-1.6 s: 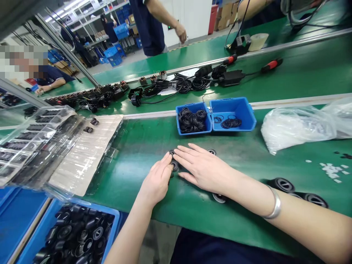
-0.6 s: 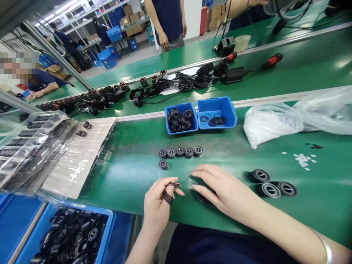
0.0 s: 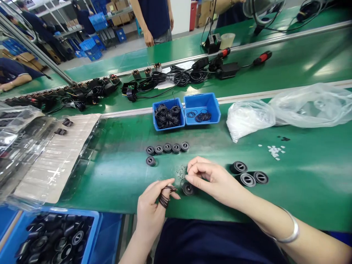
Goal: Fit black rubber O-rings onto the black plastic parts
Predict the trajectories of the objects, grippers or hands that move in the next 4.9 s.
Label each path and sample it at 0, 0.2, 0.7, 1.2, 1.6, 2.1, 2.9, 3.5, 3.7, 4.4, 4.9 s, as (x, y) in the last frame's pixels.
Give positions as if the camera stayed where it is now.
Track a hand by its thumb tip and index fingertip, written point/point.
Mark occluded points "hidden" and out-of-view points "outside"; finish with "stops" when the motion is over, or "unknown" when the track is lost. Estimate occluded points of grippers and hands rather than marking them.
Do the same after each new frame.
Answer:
bunch of black rubber O-rings: (165, 197) (163, 203) (179, 219) hidden hidden hidden hidden hidden hidden (168, 196) (183, 202)
round black plastic part: (188, 188) (188, 188) (188, 188) (189, 190) (190, 187) (191, 187) (191, 184) (189, 183) (178, 176) (159, 159) (159, 159)
round black plastic part: (247, 180) (247, 180) (247, 180) (247, 180) (247, 180) (247, 180) (247, 180) (247, 180) (247, 180) (248, 179) (200, 178)
left hand: (169, 190)/(175, 182) (165, 195)/(171, 188) (171, 211)/(184, 203) (180, 216)/(192, 207) (179, 213)/(192, 206) (183, 213)/(196, 206) (181, 212)/(195, 204) (184, 213)/(196, 203) (174, 200)/(185, 192) (172, 191)/(177, 187) (187, 195)/(194, 187)
right hand: (187, 177)/(194, 185) (190, 183)/(197, 189) (189, 183)/(196, 190) (186, 184)/(186, 185) (188, 180)/(184, 183) (193, 183)/(184, 180) (191, 176)/(186, 180) (191, 181)/(186, 179) (195, 178)/(188, 172) (255, 197)/(252, 181) (209, 196)/(200, 184)

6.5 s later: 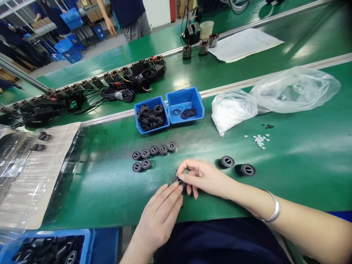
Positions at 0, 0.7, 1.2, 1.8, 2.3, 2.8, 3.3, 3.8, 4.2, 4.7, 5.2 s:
bunch of black rubber O-rings: hidden hidden hidden hidden hidden hidden (168, 206) (176, 214) (179, 213) hidden hidden
round black plastic part: (180, 180) (183, 186) (184, 189) (185, 189) (183, 188) (154, 160) stops
round black plastic part: (227, 162) (227, 162) (227, 162) (227, 162) (227, 162) (227, 162) (201, 179) (191, 181) stops
left hand: (174, 207)/(184, 197) (174, 211)/(187, 201) (181, 215)/(191, 206) (180, 217)/(192, 206) (184, 219)/(193, 207) (154, 186)/(163, 180) (173, 195)/(179, 191) (182, 199)/(190, 191) (177, 201)/(186, 193) (183, 207)/(196, 197) (181, 206)/(196, 200)
right hand: (179, 177)/(180, 177) (186, 180)/(177, 179) (184, 185)/(177, 185) (184, 180)/(178, 185) (182, 183)/(178, 183) (204, 193)/(194, 185) (203, 190)/(194, 175) (194, 190)/(200, 196) (193, 175)/(199, 180) (188, 174)/(190, 176) (190, 173)/(188, 174)

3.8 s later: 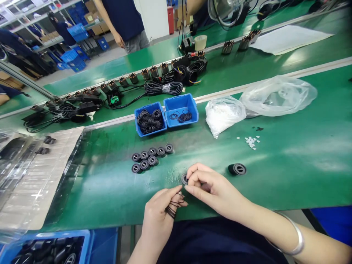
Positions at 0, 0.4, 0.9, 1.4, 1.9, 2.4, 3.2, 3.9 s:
bunch of black rubber O-rings: (172, 210) (175, 210) hidden hidden hidden hidden hidden (166, 197)
round black plastic part: (186, 180) (187, 179) (187, 179) (188, 181) (189, 182) (189, 184) (188, 183) (162, 159)
left hand: (178, 197)/(185, 188) (173, 199)/(182, 191) (179, 205)/(191, 195) (177, 204)/(191, 198) (184, 209)/(195, 200) (181, 210)/(193, 201) (184, 213)/(194, 203) (165, 185)/(171, 180)
right hand: (188, 187)/(194, 193) (189, 174)/(194, 179) (184, 173)/(186, 175) (185, 172)/(184, 174) (192, 178)/(184, 177) (188, 178)/(184, 180) (188, 180)/(184, 179) unknown

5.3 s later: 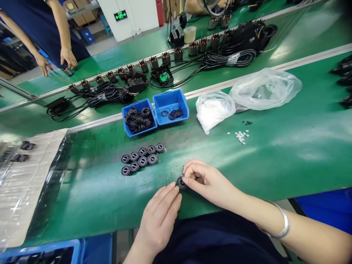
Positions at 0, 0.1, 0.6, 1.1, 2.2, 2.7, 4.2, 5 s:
bunch of black rubber O-rings: hidden hidden hidden hidden hidden hidden (155, 171) (174, 108)
round black plastic part: (182, 183) (181, 182) (183, 185) (183, 183) (185, 181) (184, 180) (165, 158) (165, 158)
left hand: (169, 207)/(182, 197) (172, 210)/(185, 198) (173, 210)/(185, 198) (173, 207)/(186, 197) (182, 209)/(193, 197) (181, 210)/(192, 198) (154, 163)/(162, 165) (176, 109)/(175, 107)
right hand: (185, 180)/(191, 185) (185, 180)/(191, 185) (177, 180)/(179, 179) (188, 178)/(179, 175) (182, 172)/(179, 178) (182, 171)/(179, 177) (185, 150)/(181, 151) (189, 152)/(183, 156)

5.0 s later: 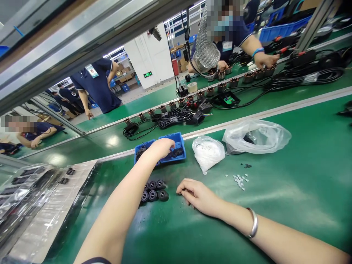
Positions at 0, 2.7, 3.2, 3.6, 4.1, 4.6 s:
handful of small black plastic impellers: (68, 176) hidden (61, 163) (99, 182) (132, 193) (146, 200)
left hand: (175, 150)/(174, 148) (81, 167)/(78, 166) (72, 162)/(63, 155) (114, 183)/(102, 161) (146, 195)/(133, 169) (141, 190)/(156, 181)

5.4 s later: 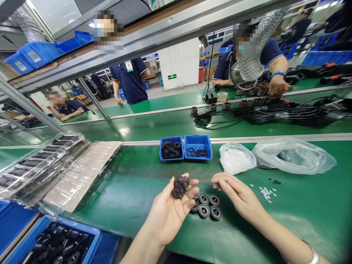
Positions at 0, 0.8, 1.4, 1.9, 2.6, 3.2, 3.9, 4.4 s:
handful of small black plastic impellers: (180, 187) (197, 217) (201, 238) (197, 228) (202, 227) (196, 230) (197, 229) (203, 228)
small black plastic impeller: hidden hidden (225, 230) (215, 197) (213, 195) stops
small black plastic impeller: hidden hidden hidden hidden hidden (224, 208) (215, 208) hidden
left hand: (175, 180)/(187, 176) (209, 228)/(200, 196) (215, 250)/(208, 228) (207, 231)/(204, 227) (205, 237)/(203, 213) (203, 238)/(203, 229) (206, 234)/(202, 227) (210, 242)/(201, 224)
right hand: (220, 183)/(214, 186) (208, 226)/(204, 213) (222, 236)/(221, 227) (218, 201)/(209, 193) (209, 242)/(204, 214) (225, 213)/(221, 210) (220, 215)/(210, 206) unknown

